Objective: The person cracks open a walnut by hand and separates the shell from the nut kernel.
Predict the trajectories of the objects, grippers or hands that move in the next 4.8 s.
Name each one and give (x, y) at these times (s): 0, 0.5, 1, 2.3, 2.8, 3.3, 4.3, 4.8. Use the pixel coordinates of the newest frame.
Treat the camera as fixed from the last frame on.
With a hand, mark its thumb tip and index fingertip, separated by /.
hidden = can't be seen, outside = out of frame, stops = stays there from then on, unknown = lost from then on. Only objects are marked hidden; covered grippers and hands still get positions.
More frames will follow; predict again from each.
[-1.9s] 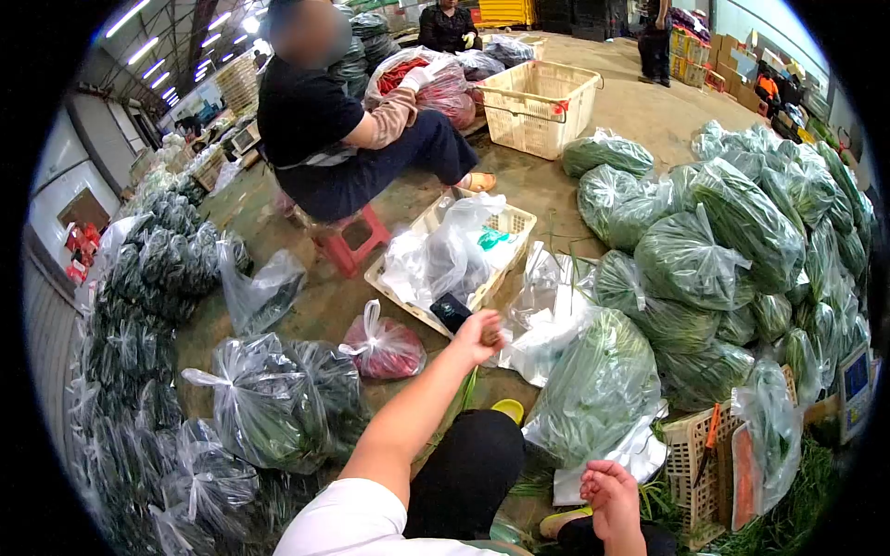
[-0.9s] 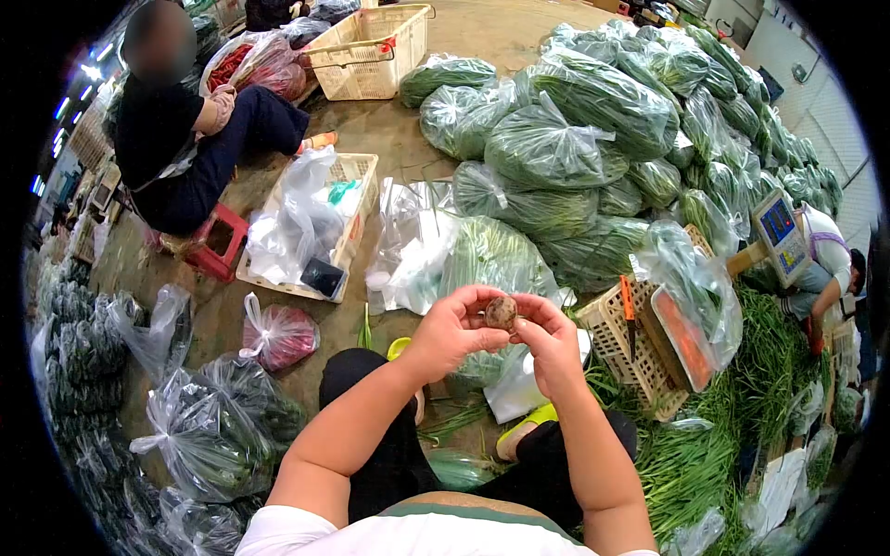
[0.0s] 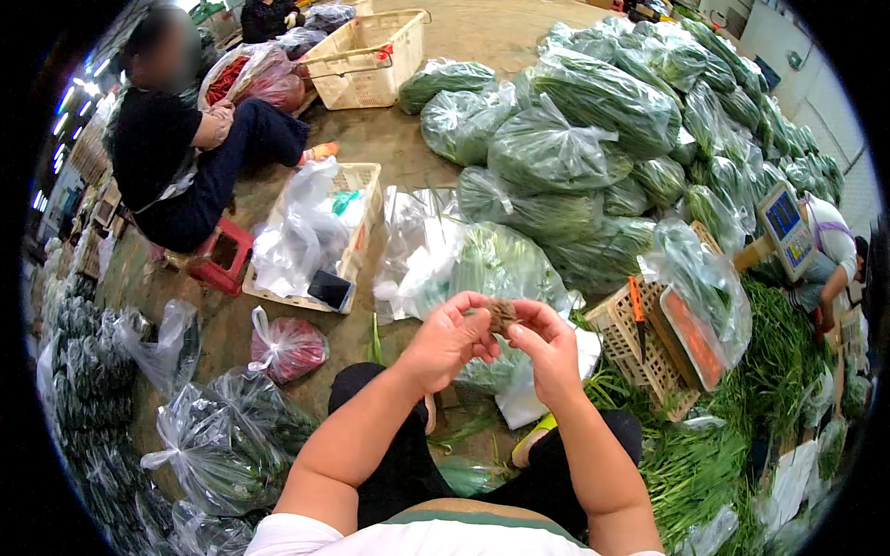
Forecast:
brown walnut: (501, 316) (508, 320) (516, 335) hidden hidden hidden (523, 303) (529, 315)
left hand: (483, 310)/(495, 307) (514, 350)/(506, 307) (520, 369)/(515, 313) outside outside outside (525, 328)/(527, 288) (527, 336)/(538, 294)
right hand: (514, 329)/(512, 309) (528, 319)/(516, 308) (537, 312)/(518, 310) (509, 336)/(496, 329) (506, 337)/(494, 331) (502, 343)/(491, 337) (555, 317)/(547, 293) (536, 330)/(540, 299)

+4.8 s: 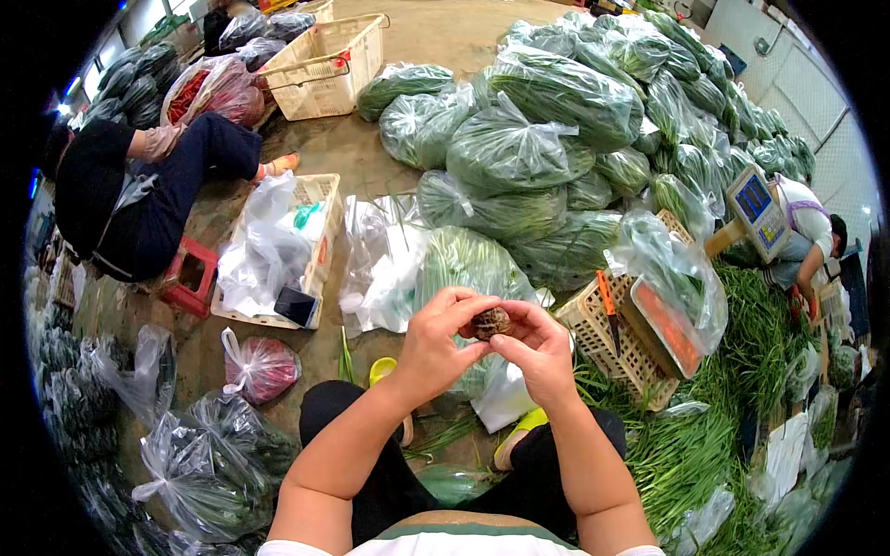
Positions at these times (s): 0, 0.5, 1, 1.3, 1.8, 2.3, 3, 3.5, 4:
brown walnut: (489, 322) (489, 337) (478, 322) (480, 324) (481, 342) (487, 351) (485, 346) (469, 329) (472, 322)
left hand: (489, 344)/(496, 302) (481, 355)/(495, 321) (479, 344)/(481, 305) (480, 349)/(483, 309) (480, 360)/(498, 326) (481, 366)/(497, 338) (476, 360)/(490, 335) (472, 349)/(471, 314) (475, 339)/(478, 303)
right hand: (498, 338)/(501, 305) (500, 343)/(487, 323) (507, 333)/(496, 311) (499, 339)/(492, 315) (493, 342)/(485, 329) (486, 350)/(480, 343) (494, 345)/(482, 333) (480, 342)/(471, 330) (494, 334)/(483, 326)

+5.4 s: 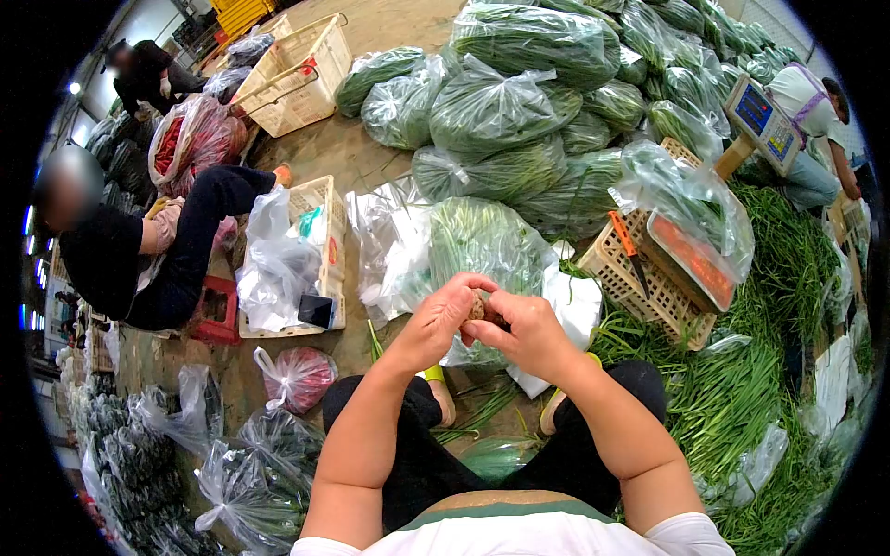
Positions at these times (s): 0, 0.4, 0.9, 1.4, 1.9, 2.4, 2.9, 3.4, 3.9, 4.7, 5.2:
brown walnut: (477, 307) (475, 319) (476, 322) (452, 290) (461, 314) (484, 307) (492, 329) (490, 330) (477, 305) (491, 314) (489, 313)
left hand: (473, 291)/(491, 298) (473, 294)/(479, 309) (477, 298)/(482, 316) (433, 256)/(460, 273) (439, 264)/(474, 298) (500, 317)/(490, 287) (480, 299)/(480, 301) (474, 293)/(477, 299) (465, 283)/(479, 286) (480, 287)/(497, 290) (477, 290)/(491, 297)
right hand: (469, 328)/(488, 319) (469, 334)/(482, 328) (468, 339)/(487, 336) (463, 342)/(477, 340) (473, 318)/(477, 293) (493, 293)/(488, 303) (489, 300)/(477, 314) (488, 309)/(477, 318) (493, 289)/(480, 323) (476, 323)/(484, 311) (480, 324)/(489, 322)

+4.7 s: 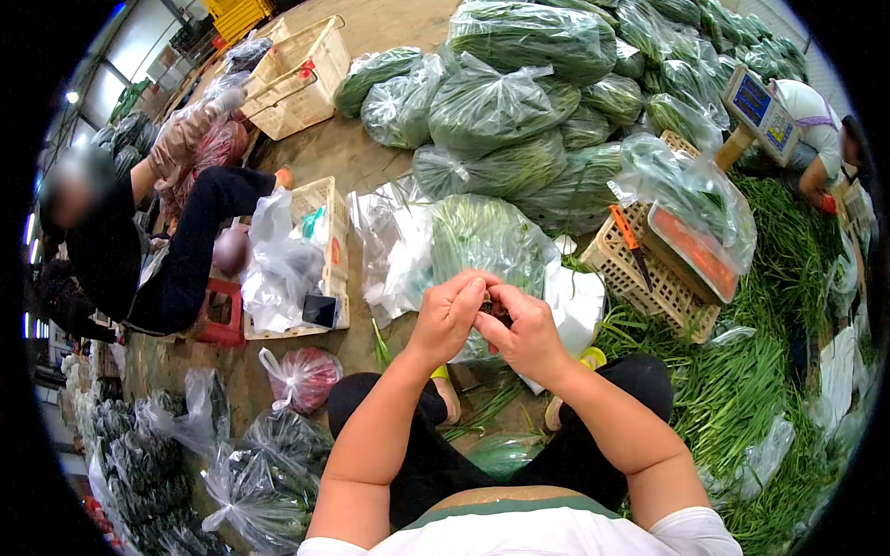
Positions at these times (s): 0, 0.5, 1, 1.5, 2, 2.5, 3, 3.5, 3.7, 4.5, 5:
brown walnut: (491, 307) (489, 307) (492, 308) (480, 285) (483, 296) (484, 301) (485, 302) (477, 308) (478, 320) (471, 286) (487, 308)
left hand: (479, 281)/(497, 284) (476, 284)/(492, 291) (483, 286)/(497, 295) (492, 304)/(484, 269) (492, 320)/(488, 274) (492, 293)/(481, 287) (495, 293)/(480, 286) (499, 330)/(486, 292) (492, 339)/(493, 302) (459, 286)/(481, 272) (493, 312)/(502, 288)
right hand: (476, 317)/(485, 305) (481, 317)/(490, 316) (485, 321)/(491, 324) (493, 305)/(493, 273) (495, 301)/(487, 288) (493, 314)/(479, 306) (498, 314)/(484, 306) (490, 313)/(482, 307) (491, 324)/(485, 310) (493, 304)/(494, 284) (498, 297)/(489, 308)

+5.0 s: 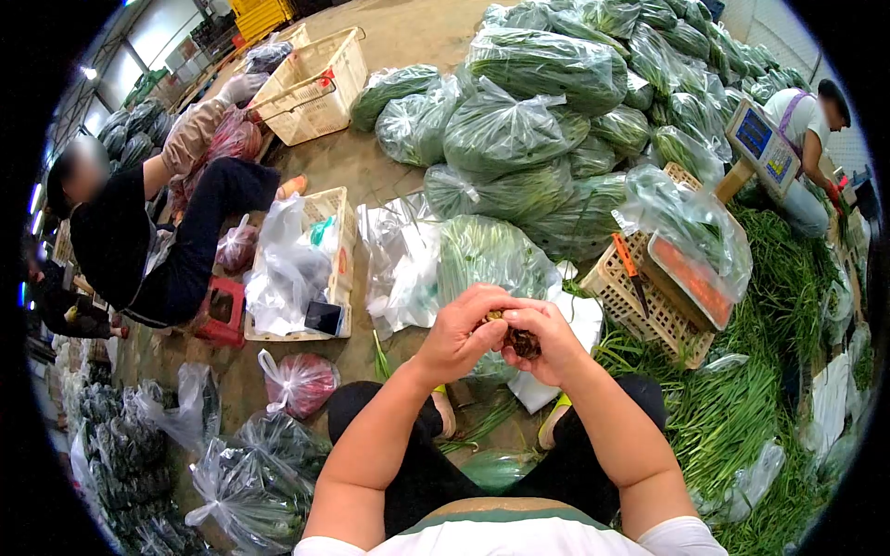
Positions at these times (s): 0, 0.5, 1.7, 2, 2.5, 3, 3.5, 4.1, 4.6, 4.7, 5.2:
brown walnut: (498, 321) (515, 349) (490, 313) (488, 307) (356, 244) (375, 272) (473, 309) (480, 317) (499, 342) (499, 348) (495, 353)
left hand: (504, 324)/(514, 304) (503, 322)/(503, 323) (494, 319)/(497, 305) (483, 303)/(485, 290) (333, 243)/(349, 228) (363, 247)/(376, 250) (489, 334)/(488, 290) (488, 321)/(486, 312) (496, 323)/(496, 324) (495, 325)/(496, 326) (490, 336)/(495, 336)
right hand: (509, 312)/(499, 321) (510, 335)/(500, 337) (506, 311)/(493, 320) (511, 307)/(492, 309) (515, 299)/(496, 296) (520, 301)/(501, 297) (505, 312)/(496, 303) (502, 307)/(500, 325) (501, 324)/(509, 352) (499, 328)/(510, 356) (505, 336)/(503, 357)

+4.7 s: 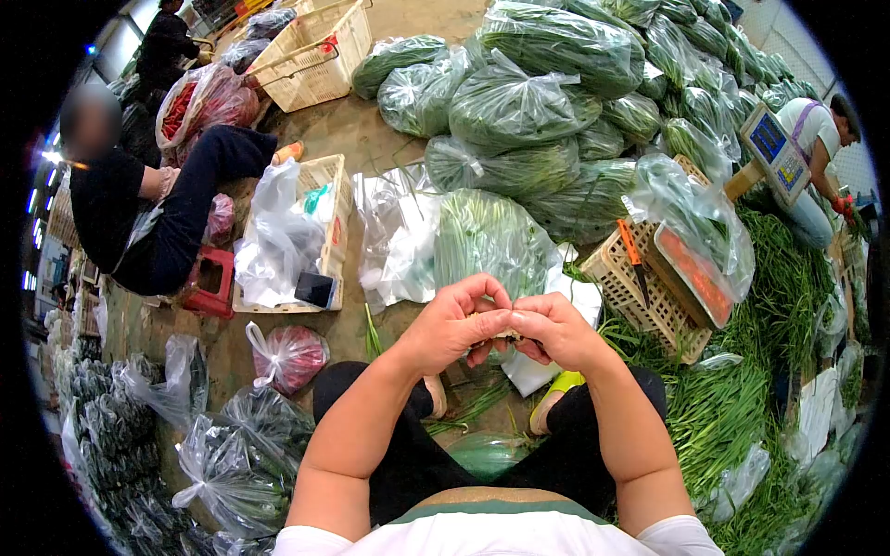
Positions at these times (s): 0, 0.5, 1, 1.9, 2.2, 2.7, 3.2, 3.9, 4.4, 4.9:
brown walnut: (508, 334) (505, 339) (503, 339) (503, 307) (502, 302) hidden hidden hidden hidden (520, 318)
left hand: (506, 308)/(505, 309) (501, 320)/(505, 320) (498, 322)/(500, 320) (507, 320)/(511, 286) (503, 317)/(515, 287) (493, 298)/(499, 277) (477, 368)/(505, 317) outside outside (502, 319)/(512, 300)
right hand: (510, 311)/(518, 342) (516, 321)/(512, 343) (516, 325)/(508, 343) (523, 295)/(515, 324) (531, 289)/(517, 321) (506, 305)/(508, 315) (513, 329)/(520, 324) (511, 333)/(520, 329) (507, 333)/(518, 331) (534, 281)/(528, 285)

